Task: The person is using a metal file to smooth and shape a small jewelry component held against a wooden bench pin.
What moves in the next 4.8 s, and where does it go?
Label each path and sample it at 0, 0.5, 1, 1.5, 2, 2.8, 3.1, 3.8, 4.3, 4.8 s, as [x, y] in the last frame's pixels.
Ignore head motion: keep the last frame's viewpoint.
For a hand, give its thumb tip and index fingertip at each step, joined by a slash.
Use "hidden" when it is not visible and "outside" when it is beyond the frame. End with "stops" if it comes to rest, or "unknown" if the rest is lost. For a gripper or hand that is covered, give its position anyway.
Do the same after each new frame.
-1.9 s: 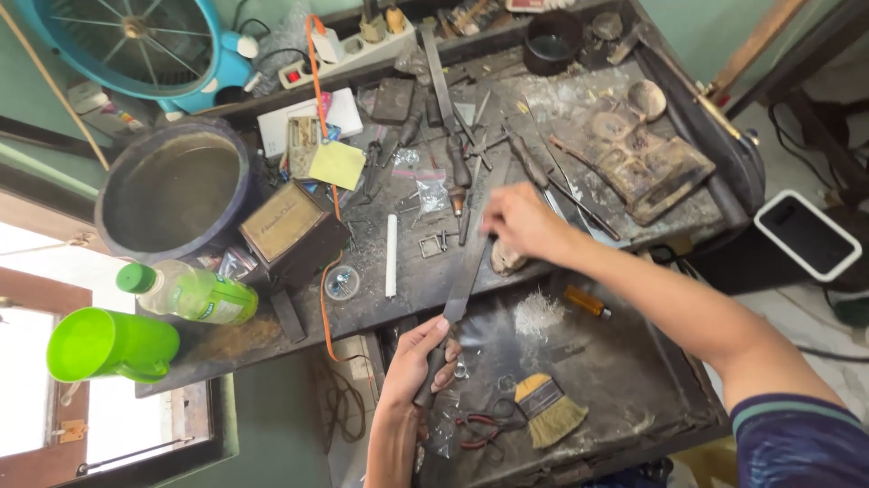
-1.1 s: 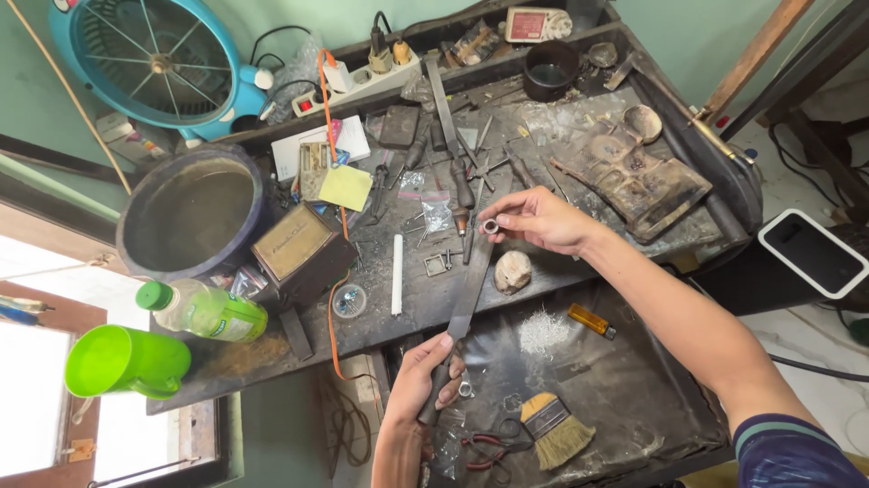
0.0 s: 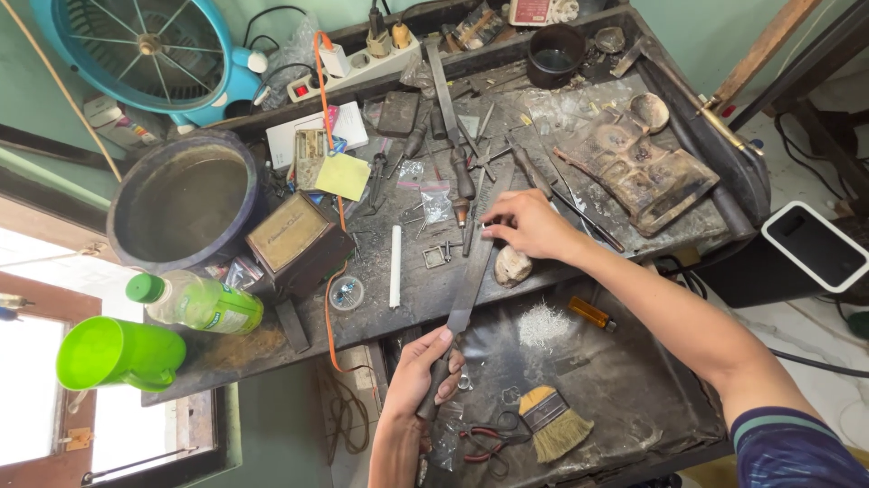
left hand: [451, 332]/[470, 331] [453, 332]/[468, 339] [455, 333]/[473, 335] [453, 332]/[458, 354] [452, 334]/[468, 341] [451, 332]/[460, 347] [452, 334]/[468, 337] [453, 333]/[471, 334] [451, 331]/[471, 330] [452, 331]/[473, 327]
right hand: [483, 234]/[478, 222] [496, 220]/[493, 232] [495, 183]/[511, 190] [493, 197]/[501, 212] [479, 237]/[493, 241] [476, 233]/[488, 236] [487, 193]/[499, 206] [483, 203]/[502, 207] [490, 181]/[501, 191] [485, 217]/[501, 228]

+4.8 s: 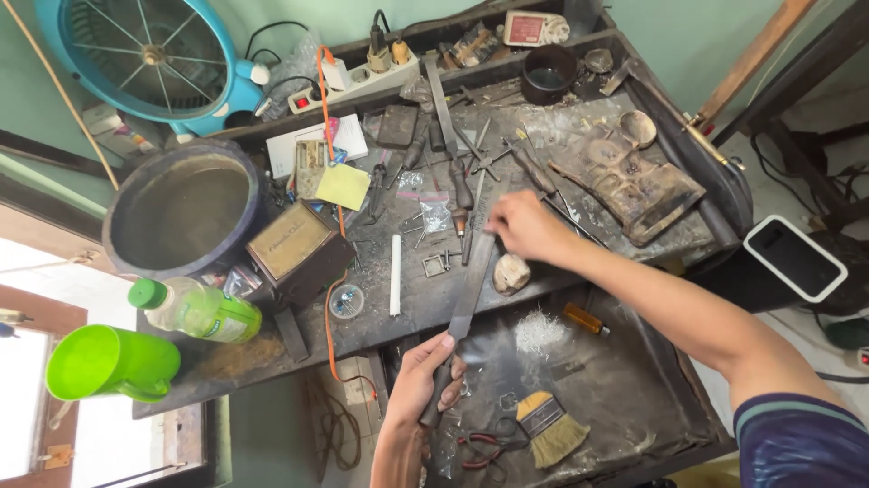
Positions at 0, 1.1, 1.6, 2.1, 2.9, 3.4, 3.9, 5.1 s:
left hand: [453, 338]/[474, 334] [452, 337]/[472, 337] [455, 340]/[473, 336] [454, 338]/[473, 337] [454, 338]/[466, 353] [456, 339]/[475, 336] stops
right hand: [483, 227]/[499, 238] [479, 234]/[498, 239] [490, 194]/[499, 199] [491, 192]/[499, 204] [494, 202]/[497, 213] [482, 235]/[492, 239] [491, 191]/[506, 198] [501, 223]/[486, 204]

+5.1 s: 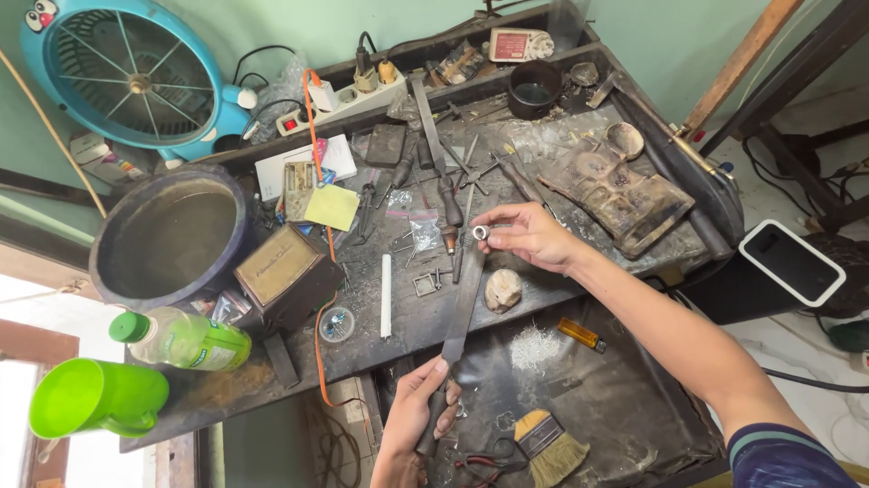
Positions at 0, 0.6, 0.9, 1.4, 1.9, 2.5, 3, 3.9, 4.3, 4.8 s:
right hand: [488, 244]/[473, 225] [481, 254]/[473, 241] [497, 228]/[484, 222] [495, 247]/[484, 224] [476, 249]/[469, 232] [498, 237]/[482, 251] [484, 230]/[482, 224] [477, 211]/[481, 213] [479, 211]/[486, 209] [487, 225]/[482, 239]

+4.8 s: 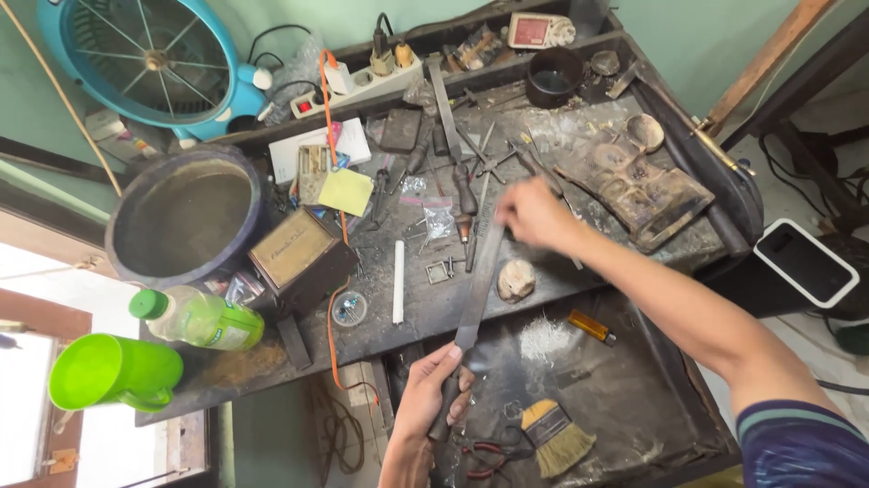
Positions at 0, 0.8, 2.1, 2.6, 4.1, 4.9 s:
right hand: [504, 213]/[498, 227] [500, 223]/[494, 233] [511, 165]/[523, 173] [490, 212]/[506, 224] [503, 225]/[494, 240] [502, 195]/[507, 207]

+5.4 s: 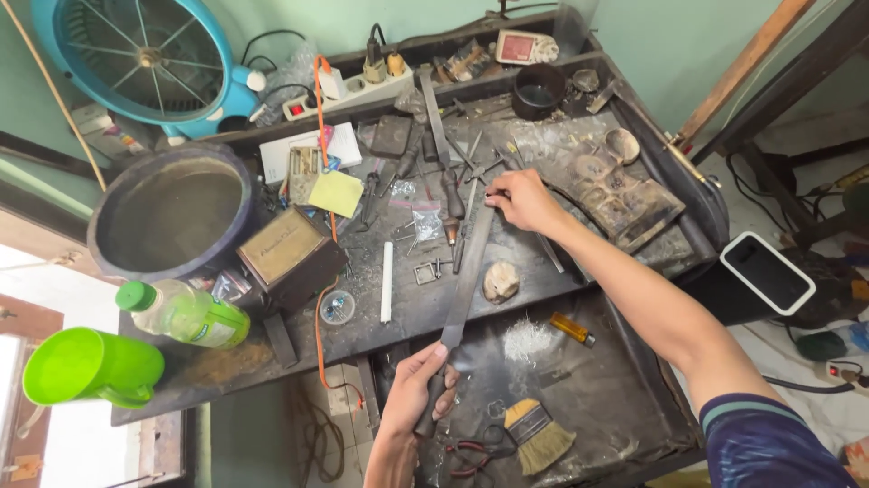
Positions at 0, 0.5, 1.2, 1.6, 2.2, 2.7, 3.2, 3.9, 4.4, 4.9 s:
small silver ring: [489, 198] hidden hidden hidden hidden [493, 217] [476, 240] hidden hidden [484, 211]
left hand: [447, 347]/[466, 339] [445, 347]/[463, 348] [445, 348]/[465, 341] [448, 347]/[466, 347] [449, 347]/[460, 361] [446, 345]/[466, 343] [444, 351]/[463, 338] [444, 350]/[459, 361] [445, 351]/[459, 361] [444, 353]/[463, 348]
right hand: [484, 201]/[488, 199] [476, 218]/[486, 226] [501, 205]/[480, 207] [506, 225]/[480, 231] [489, 206]/[480, 201] [498, 221]/[484, 209] [478, 245]/[471, 236] [469, 251]/[472, 255] [490, 207]/[493, 213] [485, 212]/[478, 199]

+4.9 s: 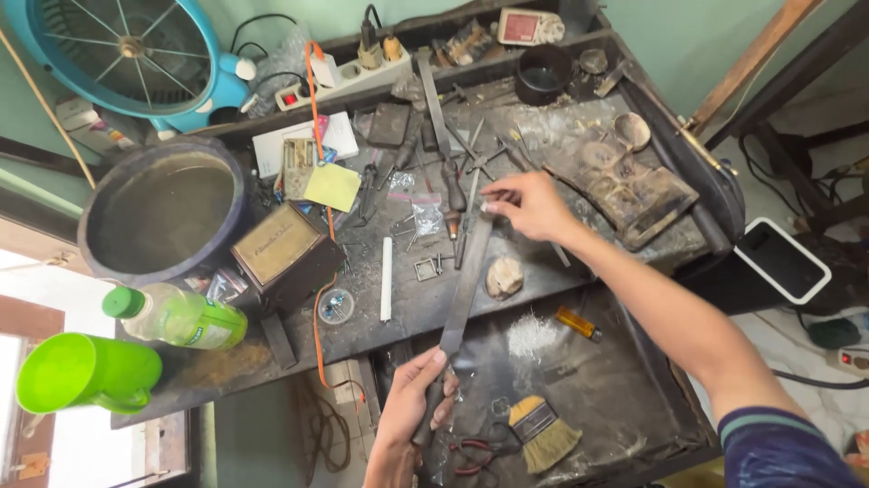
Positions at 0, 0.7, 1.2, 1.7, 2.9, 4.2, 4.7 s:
small silver ring: [486, 205] [474, 262] [470, 274] hidden hidden [481, 262] [475, 273]
left hand: [445, 355]/[464, 349] [446, 353]/[465, 347] [447, 354]/[467, 345] [448, 353]/[456, 371] [451, 354]/[460, 371] [449, 354]/[460, 371] [447, 355]/[468, 349]
right hand: [487, 207]/[479, 193] [477, 273]/[465, 257] [474, 279]/[467, 276] [495, 272]/[474, 279] [491, 214]/[482, 220] [479, 274]/[473, 265] [477, 289]/[467, 264]

